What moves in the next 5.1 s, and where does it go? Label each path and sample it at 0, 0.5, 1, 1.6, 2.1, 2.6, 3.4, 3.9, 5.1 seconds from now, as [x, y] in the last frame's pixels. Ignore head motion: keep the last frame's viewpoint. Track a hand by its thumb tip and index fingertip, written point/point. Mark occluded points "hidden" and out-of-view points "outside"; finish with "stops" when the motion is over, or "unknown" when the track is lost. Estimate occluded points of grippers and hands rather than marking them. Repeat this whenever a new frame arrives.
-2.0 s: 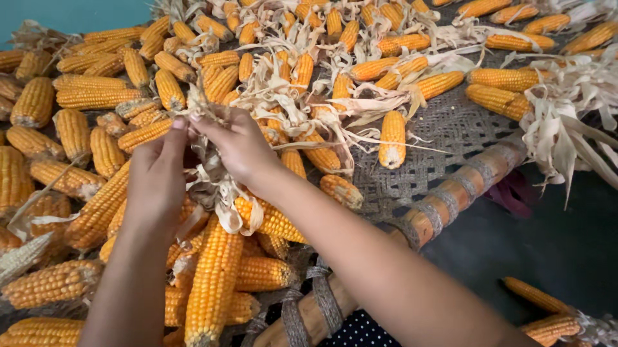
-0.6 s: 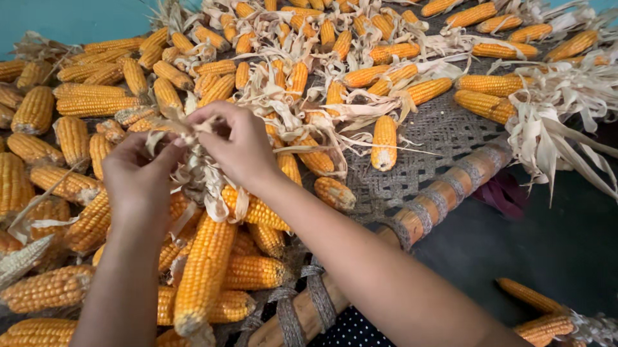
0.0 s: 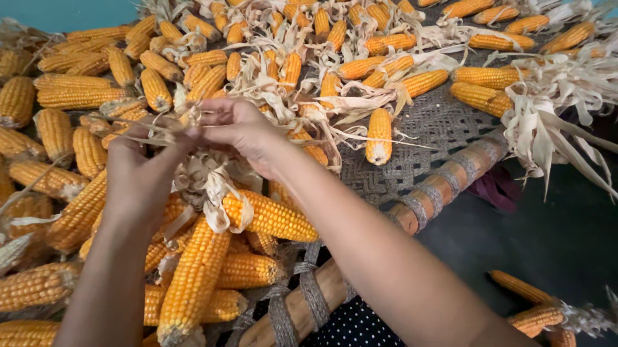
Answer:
braided bunch of corn cobs: [212, 224] [207, 230] [211, 225] [198, 230] [204, 227] [230, 223] [279, 162] hidden outside
left hand: [194, 135]/[187, 137] [146, 128]/[134, 146] [169, 126]/[114, 122] [156, 115]/[108, 95] [177, 123]/[147, 106] [231, 159]/[209, 146] [276, 140]/[229, 151] [423, 104]/[398, 60] [571, 324]/[580, 295]
right hand: [199, 135]/[199, 111] [173, 146]/[167, 140] [186, 136]/[179, 132] [197, 145]/[183, 127] [180, 131]/[173, 115] [200, 127]/[206, 124] [259, 42]/[264, 43] outside outside

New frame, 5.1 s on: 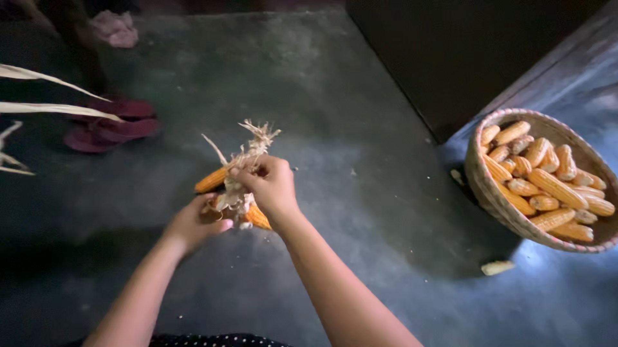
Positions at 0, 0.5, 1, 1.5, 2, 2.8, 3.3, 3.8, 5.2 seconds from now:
braided bunch of corn cobs: [241, 204] [265, 205] [263, 200] [270, 182] [194, 186] hidden hidden hidden hidden
left hand: [229, 226]/[217, 196] [239, 218]/[225, 196] [239, 210]/[221, 186] [237, 191]/[219, 169] outside outside outside unknown
right hand: [235, 172]/[236, 171] [270, 164]/[272, 162] [257, 161]/[276, 134] [242, 192]/[262, 159] [44, 178]/[47, 110] outside outside unknown

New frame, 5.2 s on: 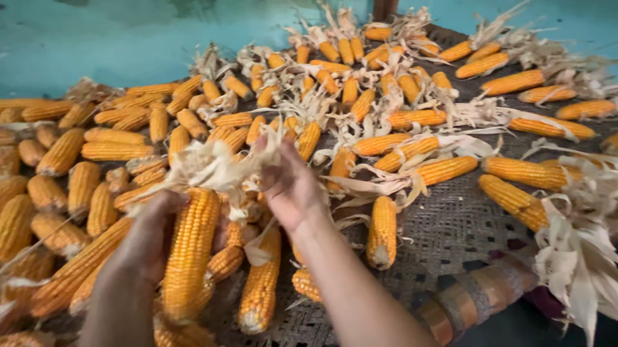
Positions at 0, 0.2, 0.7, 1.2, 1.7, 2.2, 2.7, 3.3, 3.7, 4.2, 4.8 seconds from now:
corn cob with curly dried husk: [190, 251] [205, 233] [201, 259] [217, 254] [135, 300] [106, 314] outside [72, 333] [95, 331] [98, 320] [145, 296]
left hand: [188, 198]/[209, 201] [182, 191]/[191, 190] [113, 173]/[100, 171] [19, 207]/outside [180, 245]/[169, 228] [157, 272]/[156, 237] [27, 230]/[71, 226] [73, 234]/[110, 224] [81, 232]/[97, 224] [20, 236]/[37, 234] [32, 234]/[65, 234]
right hand: [283, 146]/[278, 138] [229, 179]/[220, 173] [176, 253]/[178, 264] [209, 230]/[199, 238] [139, 212]/[143, 200] [203, 161]/[218, 154] [275, 162]/[289, 148] [63, 229]/[79, 221] [108, 222]/[110, 209] [141, 209]/[142, 192] [186, 196]/[174, 204]

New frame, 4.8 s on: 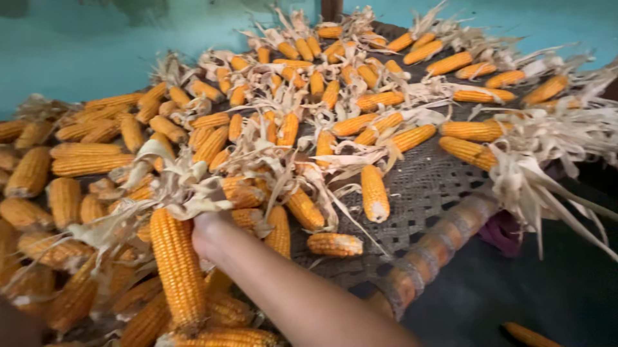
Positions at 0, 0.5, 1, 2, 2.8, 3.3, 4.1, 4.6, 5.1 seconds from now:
corn cob with curly dried husk: [178, 265] [168, 270] [151, 275] [152, 271] [159, 277] [144, 282] [173, 270] [207, 244] [237, 239]
left hand: [64, 223]/[92, 222] [121, 222]/[134, 233] [147, 211]/[163, 221] [85, 206]/[102, 198] [103, 205]/[121, 214] [91, 210]/[96, 207] [46, 233]/[64, 234] [193, 205]/[191, 233] [200, 172]/[207, 169]
right hand: [191, 183]/[181, 190] [153, 203]/[149, 175] [159, 178]/[161, 179] [148, 193]/[145, 188] [239, 138]/[233, 157] [204, 168]/[188, 180] [188, 164]/[179, 180] [232, 152]/[221, 162] [253, 142]/[257, 139]

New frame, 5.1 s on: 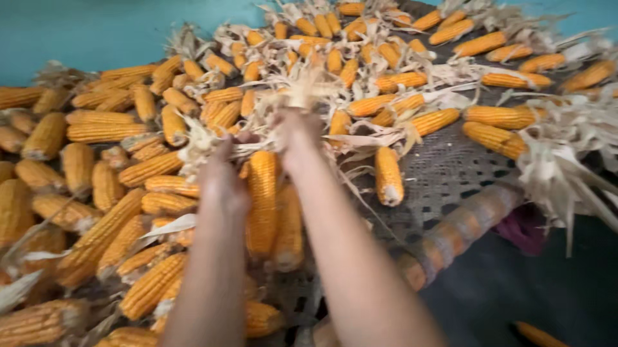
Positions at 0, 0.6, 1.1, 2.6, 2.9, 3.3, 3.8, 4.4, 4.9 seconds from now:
corn cob with curly dried husk: [262, 202] [262, 209] [280, 216] stops
corn cob with long dried husk: [493, 140] [493, 140] [493, 140] [335, 152] [293, 177] [286, 184] [293, 195] [296, 206] [298, 201]
left hand: [225, 138]/[231, 136] [174, 170]/[145, 184] [207, 123]/[158, 121] [361, 156]/[326, 122] [270, 117]/[288, 121] [267, 112]/[252, 131] [260, 125]/[255, 116] [258, 125]/[246, 119] [241, 118]/[246, 111]
right hand: [277, 111]/[281, 109] [278, 133]/[285, 128] [354, 110]/[391, 106] [370, 111]/[326, 100] [294, 111]/[315, 104] [273, 114]/[277, 122] [270, 125]/[282, 100] [267, 135]/[288, 114] [284, 113]/[275, 113]

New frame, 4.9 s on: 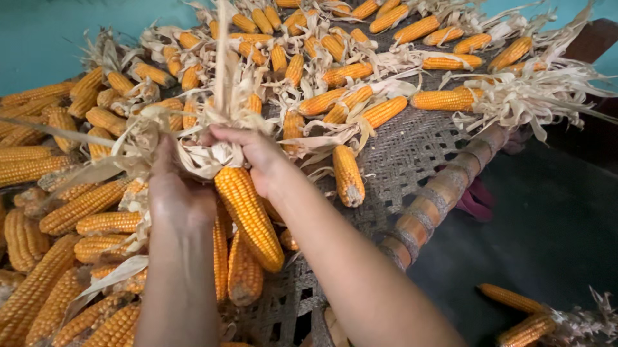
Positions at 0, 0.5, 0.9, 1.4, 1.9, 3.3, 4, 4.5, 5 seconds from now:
corn cob with curly dried husk: [219, 255] [219, 255] [219, 255] [211, 242] [196, 205] [212, 220] [201, 227] [172, 245] [131, 247]
corn cob with long dried husk: [249, 218] [262, 221] [275, 209] [257, 217] [253, 214] [245, 224] [247, 231] [262, 249] [206, 226]
left hand: [162, 141]/[169, 131] [161, 148]/[153, 147] [145, 174]/[144, 170] [207, 178]/[180, 183] [173, 148]/[142, 139] [110, 150]/[111, 144] [210, 152]/[165, 169] [201, 161]/[214, 169] [108, 184]/[118, 184]
right hand: [214, 127]/[205, 128] [221, 120]/[220, 123] [284, 110]/[276, 118] [227, 141]/[221, 144] [241, 126]/[233, 131] [207, 141]/[203, 131] [223, 133]/[213, 135] [205, 137]/[190, 135] [139, 256]/[164, 177]

